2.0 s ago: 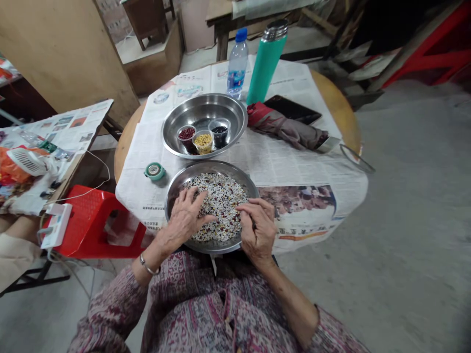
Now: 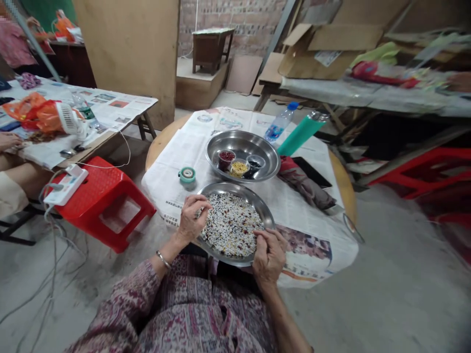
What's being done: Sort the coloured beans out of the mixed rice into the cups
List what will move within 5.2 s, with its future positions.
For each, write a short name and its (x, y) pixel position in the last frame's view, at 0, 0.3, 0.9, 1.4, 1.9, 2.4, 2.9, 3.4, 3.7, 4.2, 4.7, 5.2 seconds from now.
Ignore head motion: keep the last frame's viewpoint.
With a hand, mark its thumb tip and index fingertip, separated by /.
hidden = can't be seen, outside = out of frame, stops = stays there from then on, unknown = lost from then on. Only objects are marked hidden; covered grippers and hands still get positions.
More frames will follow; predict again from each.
left hand: (206, 207)/(211, 208) (201, 197)/(204, 190) stops
right hand: (261, 236)/(253, 233) (245, 230)/(246, 222) (204, 229)/(199, 225) (233, 224)/(233, 220) (229, 208)/(223, 206) (224, 246)/(217, 244) (232, 205)/(229, 200) (217, 244)/(213, 242) (249, 218)/(243, 216) (215, 226)/(208, 224) (236, 207)/(230, 207) (242, 168)/(238, 167)

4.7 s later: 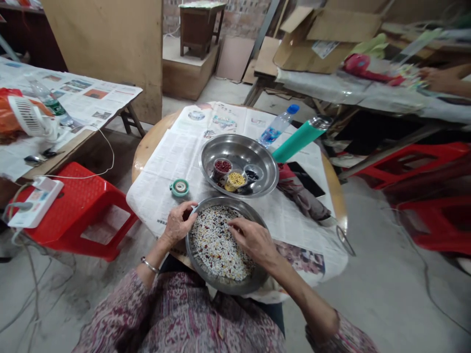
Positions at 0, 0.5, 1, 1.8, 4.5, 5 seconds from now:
right hand: (233, 226)/(227, 225) (238, 180)/(234, 178) (235, 179)/(231, 181) (219, 240)/(216, 241) (240, 259)/(239, 258) (240, 257)/(239, 257)

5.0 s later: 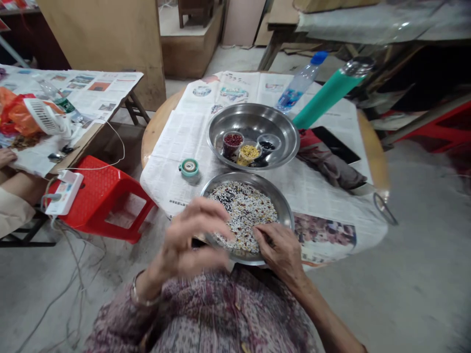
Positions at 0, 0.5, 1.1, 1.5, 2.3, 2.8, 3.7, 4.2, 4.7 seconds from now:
left hand: (216, 218)/(215, 216) (212, 189)/(209, 188) (208, 187)/(206, 192) (209, 190)/(205, 192) (207, 190)/(201, 196) stops
right hand: (255, 229)/(254, 230) (243, 228)/(245, 211) (218, 209)/(217, 207) (236, 224)/(231, 218) (275, 145)/(271, 148) (269, 145)/(266, 147) (238, 201)/(234, 202) (233, 219)/(232, 219) (244, 237)/(239, 240)

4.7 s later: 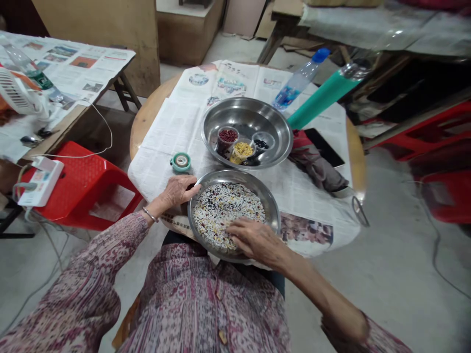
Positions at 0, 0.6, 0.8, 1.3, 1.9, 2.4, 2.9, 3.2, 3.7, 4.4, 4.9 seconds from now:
right hand: (232, 234)/(226, 237) (220, 213)/(214, 211) (211, 231)/(203, 232) (237, 206)/(239, 195) (208, 213)/(203, 210) (227, 243)/(222, 243) (238, 206)/(235, 199) (213, 225)/(207, 225) (236, 196)/(233, 189) (234, 241)/(233, 247) (237, 209)/(241, 218)

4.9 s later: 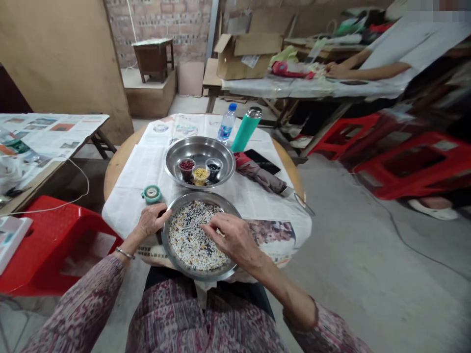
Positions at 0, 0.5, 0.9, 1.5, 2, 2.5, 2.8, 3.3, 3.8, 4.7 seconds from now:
right hand: (202, 226)/(209, 235) (212, 227)/(199, 225) (216, 234)/(216, 222) (203, 241)/(199, 243) (179, 233)/(180, 226) (201, 263)/(199, 268) (202, 223)/(198, 219) (198, 248)/(196, 252) (211, 226)/(207, 224) (190, 181)/(187, 183)

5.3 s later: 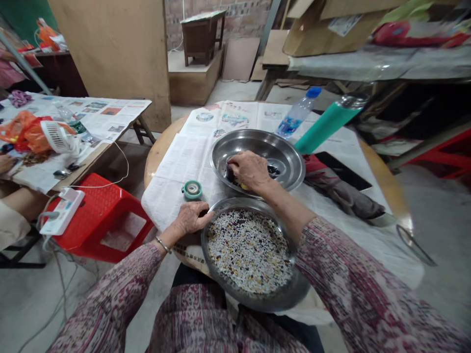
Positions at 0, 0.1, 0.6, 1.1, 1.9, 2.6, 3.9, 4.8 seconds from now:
right hand: (231, 164)/(227, 165) (232, 164)/(228, 166) (243, 184)/(238, 187) (254, 249)/(250, 252) (237, 248)/(231, 248) (245, 254)/(237, 245) (246, 238)/(237, 232) (264, 238)/(254, 235)

